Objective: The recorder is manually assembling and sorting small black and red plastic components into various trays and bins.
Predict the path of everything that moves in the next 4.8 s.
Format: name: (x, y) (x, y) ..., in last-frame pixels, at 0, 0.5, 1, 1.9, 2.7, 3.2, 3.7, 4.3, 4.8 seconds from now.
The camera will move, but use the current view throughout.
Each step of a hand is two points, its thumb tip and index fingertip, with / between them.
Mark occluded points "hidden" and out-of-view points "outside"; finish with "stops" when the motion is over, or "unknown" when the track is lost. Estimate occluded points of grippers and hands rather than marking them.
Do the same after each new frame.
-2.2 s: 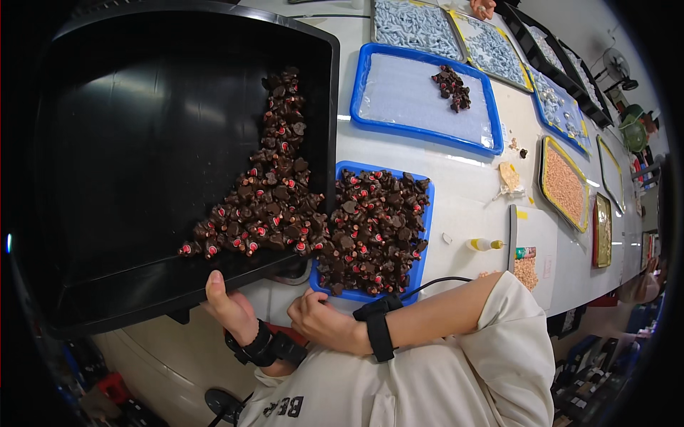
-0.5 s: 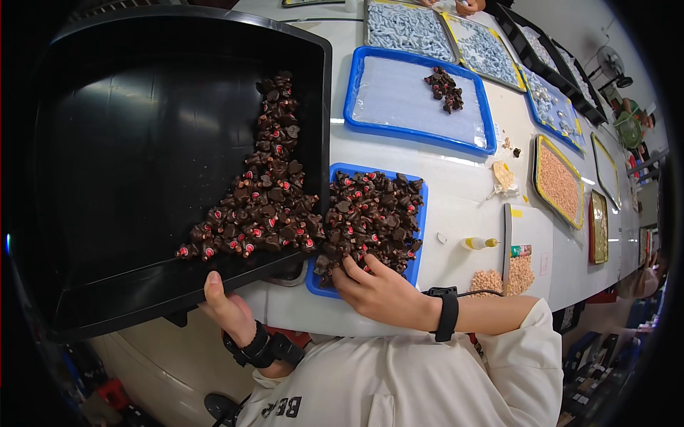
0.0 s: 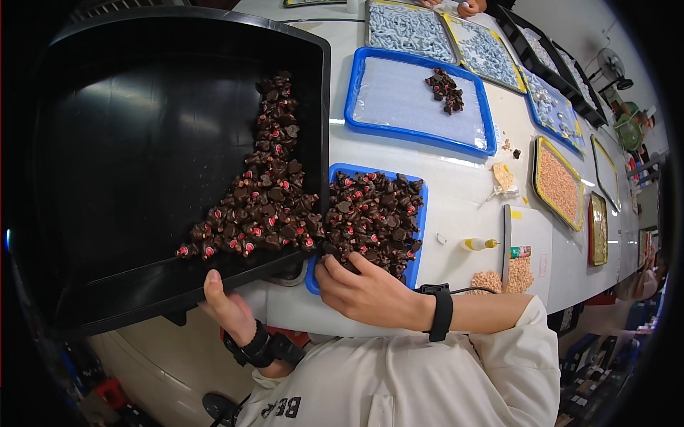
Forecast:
right hand: (344, 296)/(333, 281) (358, 285)/(349, 271) (379, 282)/(366, 270) (341, 231)/(334, 216) (364, 251)/(361, 243) (293, 243)/(267, 216) (302, 234)/(281, 225) (359, 213)/(345, 206) (345, 323)/(345, 318)

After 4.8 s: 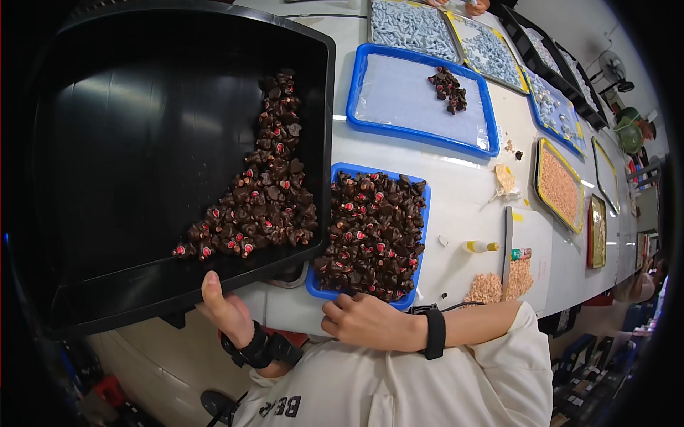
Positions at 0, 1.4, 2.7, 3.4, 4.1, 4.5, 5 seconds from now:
large black plastic bin: (173, 165) (173, 167) (168, 171) (166, 175) (159, 175) (158, 175) (173, 235)
left hand: (203, 274)/(201, 258) (205, 275)/(193, 257) (205, 276)/(193, 258) (206, 277)/(192, 258) (202, 265)/(193, 248) (190, 272)/(195, 251) (173, 332)/(187, 303)
right hand: (346, 325)/(346, 320) (380, 248)/(374, 236) (356, 217)/(351, 194) (339, 134)/(335, 130) (302, 194)/(321, 149) (302, 190)/(308, 152) (292, 304)/(288, 235)

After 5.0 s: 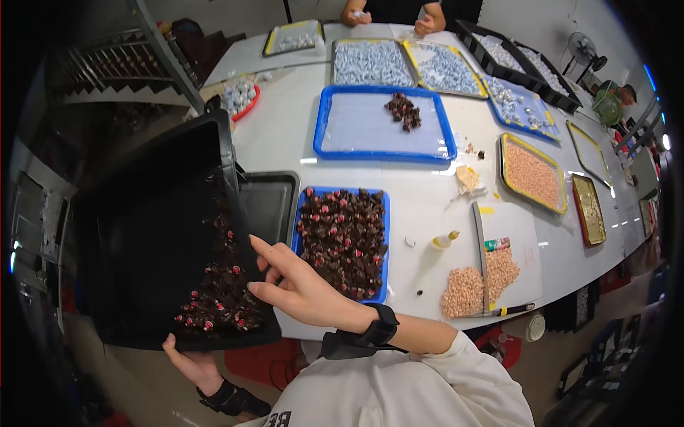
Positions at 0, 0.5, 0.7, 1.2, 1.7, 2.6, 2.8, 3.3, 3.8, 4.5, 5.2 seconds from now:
large black plastic bin: (171, 240) (182, 256) (184, 261) (178, 259) (178, 262) (176, 384) (205, 406) (228, 380) (242, 365) (232, 363) (239, 364)
left hand: (168, 331)/(182, 310) (161, 345)/(179, 321) (172, 353)/(192, 322) (202, 335)/(213, 307) (192, 340)/(205, 313) outside outside (270, 408)/(265, 390) (272, 376)/(283, 364) (266, 357)/(264, 354) (281, 371)/(266, 368)
right hand: (255, 287)/(254, 235) (264, 306)/(265, 247) (268, 305)/(269, 244) (276, 296)/(279, 238) (277, 298)/(278, 235) (260, 399)/(220, 362) (268, 410)/(230, 384) (281, 373)/(257, 357) (331, 370)/(316, 356) (399, 351)/(389, 338) (315, 418)/(305, 417)

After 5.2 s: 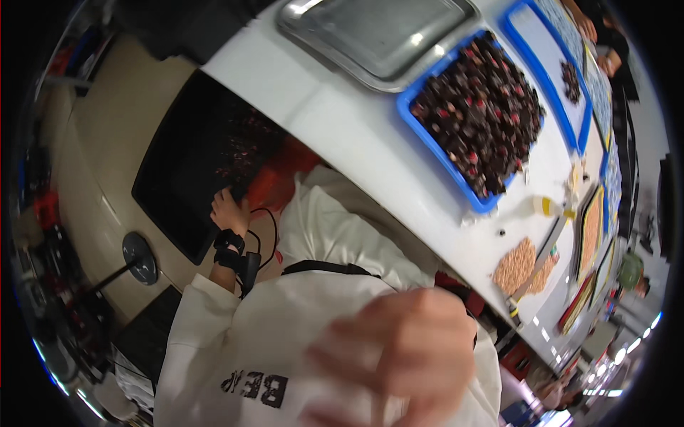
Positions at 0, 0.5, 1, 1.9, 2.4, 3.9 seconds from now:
large black plastic bin: (203, 165) (208, 162) (203, 162) (191, 174) (187, 181) (192, 158)
right hand: (348, 363)/(337, 356) (494, 371)/(486, 333) (424, 245)/(405, 232) (389, 243)/(390, 226) unknown

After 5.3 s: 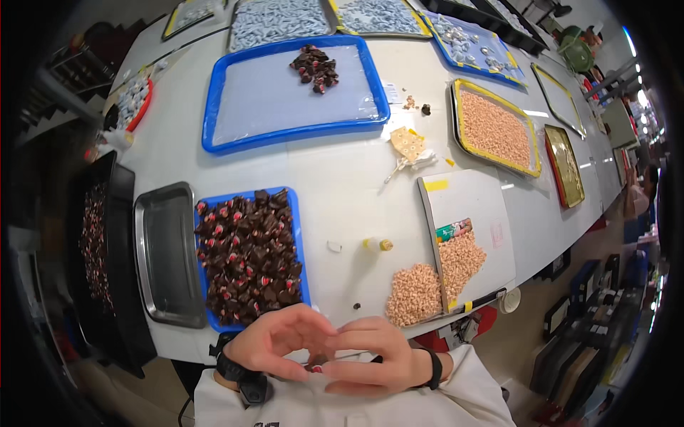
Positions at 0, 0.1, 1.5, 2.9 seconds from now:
glue bottle with yellow cap: (375, 246) (375, 246) (354, 360) (332, 336)
small dark brown figurine with red mark: (317, 363) (312, 353) (308, 332) (305, 328)
left hand: (306, 376)/(331, 329) (301, 369)/(327, 322) (297, 352)/(312, 313) (293, 347)/(305, 314)
right hand: (335, 374)/(333, 366) (340, 368)/(336, 356) (407, 409)/(366, 341) (350, 382)/(333, 333)

